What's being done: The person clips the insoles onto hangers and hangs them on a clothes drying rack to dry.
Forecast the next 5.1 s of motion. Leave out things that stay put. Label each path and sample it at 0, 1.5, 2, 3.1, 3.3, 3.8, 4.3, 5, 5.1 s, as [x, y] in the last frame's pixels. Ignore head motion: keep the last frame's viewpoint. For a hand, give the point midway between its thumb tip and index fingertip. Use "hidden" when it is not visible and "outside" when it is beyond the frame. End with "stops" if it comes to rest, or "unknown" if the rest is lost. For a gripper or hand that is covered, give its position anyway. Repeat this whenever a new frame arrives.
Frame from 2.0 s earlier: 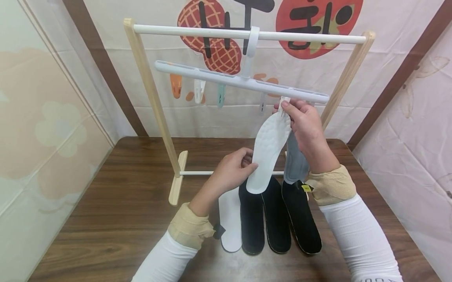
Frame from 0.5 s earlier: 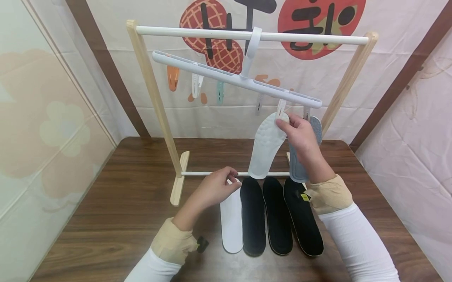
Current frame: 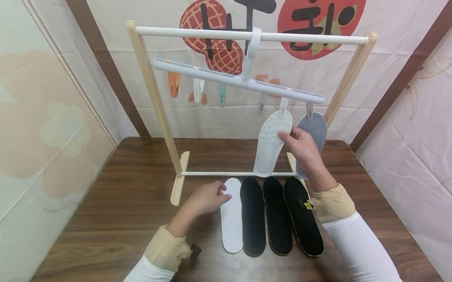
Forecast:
smooth white insole: [232, 215] [232, 215] [232, 215] [235, 214] [236, 214] [236, 213] [231, 213] [229, 207] [230, 206]
left hand: [219, 193] [211, 204] [212, 204] [218, 197] [220, 197] [221, 197] [217, 196] [213, 192] [213, 191]
right hand: [270, 131] [273, 149] [274, 151] [274, 151] [274, 151] [272, 149] [270, 147] [266, 143] [266, 142]

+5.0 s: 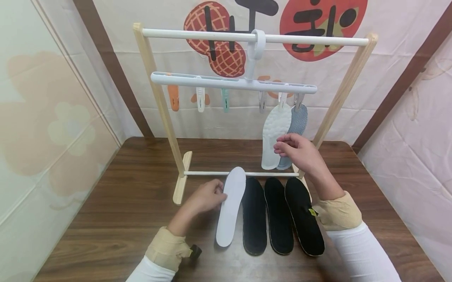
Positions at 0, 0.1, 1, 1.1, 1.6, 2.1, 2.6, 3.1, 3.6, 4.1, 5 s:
smooth white insole: [231, 206] [231, 205] [237, 195] [238, 193] [239, 191] [243, 187] [244, 184] [245, 181] [246, 178] [247, 174] [249, 169]
left hand: [215, 191] [215, 190] [220, 181] [220, 180] [222, 178] [225, 175] [227, 172] [228, 168] [229, 166] [230, 163] [231, 158]
right hand: [268, 143] [268, 142] [263, 132] [263, 131] [261, 124] [259, 117] [257, 109] [255, 103] [254, 95] [250, 93] [249, 91]

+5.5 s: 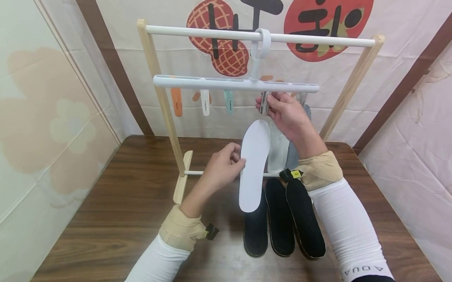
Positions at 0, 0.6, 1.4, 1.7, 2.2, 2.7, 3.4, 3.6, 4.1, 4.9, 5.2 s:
smooth white insole: [254, 165] [258, 161] [260, 156] [260, 155] [259, 155] [259, 154] [258, 151] [257, 150] [256, 149] [256, 145] [258, 145]
left hand: [234, 155] [238, 151] [239, 148] [240, 146] [239, 145] [240, 144] [239, 148] [238, 149] [236, 151] [235, 155] [234, 156]
right hand: [256, 90] [258, 91] [258, 92] [258, 93] [257, 93] [257, 96] [256, 97] [256, 98] [256, 102] [258, 115] [259, 123]

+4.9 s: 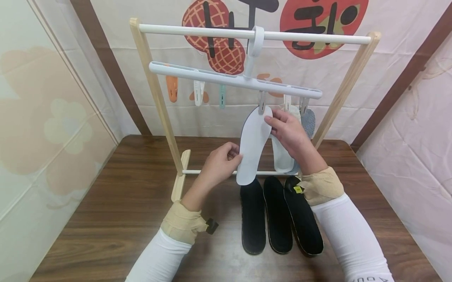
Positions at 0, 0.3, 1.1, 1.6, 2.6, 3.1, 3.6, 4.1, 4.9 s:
smooth white insole: [253, 144] [254, 144] [258, 136] stops
left hand: [232, 154] [231, 155] [196, 136] [175, 119] [163, 93] stops
right hand: [255, 114] [256, 122] [269, 142] [283, 157] [291, 185] [297, 195] [302, 202] [302, 207] [298, 210]

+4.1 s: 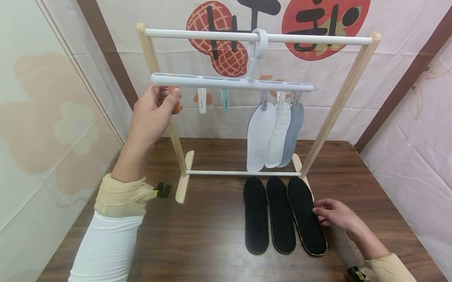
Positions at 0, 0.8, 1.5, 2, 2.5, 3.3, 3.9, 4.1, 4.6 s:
black insole with yellow edge: [307, 217] [305, 217] [303, 208] [283, 197] [270, 192] [257, 189] [245, 187] [240, 187] [230, 183]
right hand: [305, 207] [301, 210] [301, 204] [279, 195] [268, 190] [253, 186] [246, 186] [241, 185] [232, 183]

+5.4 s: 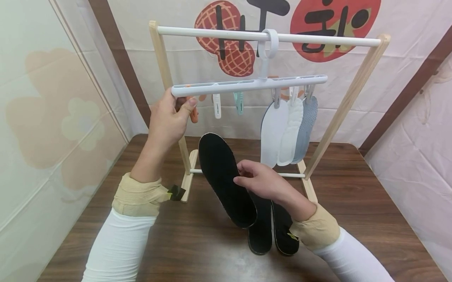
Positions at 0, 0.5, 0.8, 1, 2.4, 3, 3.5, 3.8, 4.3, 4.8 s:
black insole with yellow edge: [226, 180] [219, 174] [215, 171] [213, 170] [206, 165] [205, 164] [201, 158] [197, 149] [200, 148] [196, 147]
right hand: [227, 179] [218, 174] [215, 171] [214, 170] [207, 164] [204, 164] [204, 162] [207, 164] [217, 167] [225, 169]

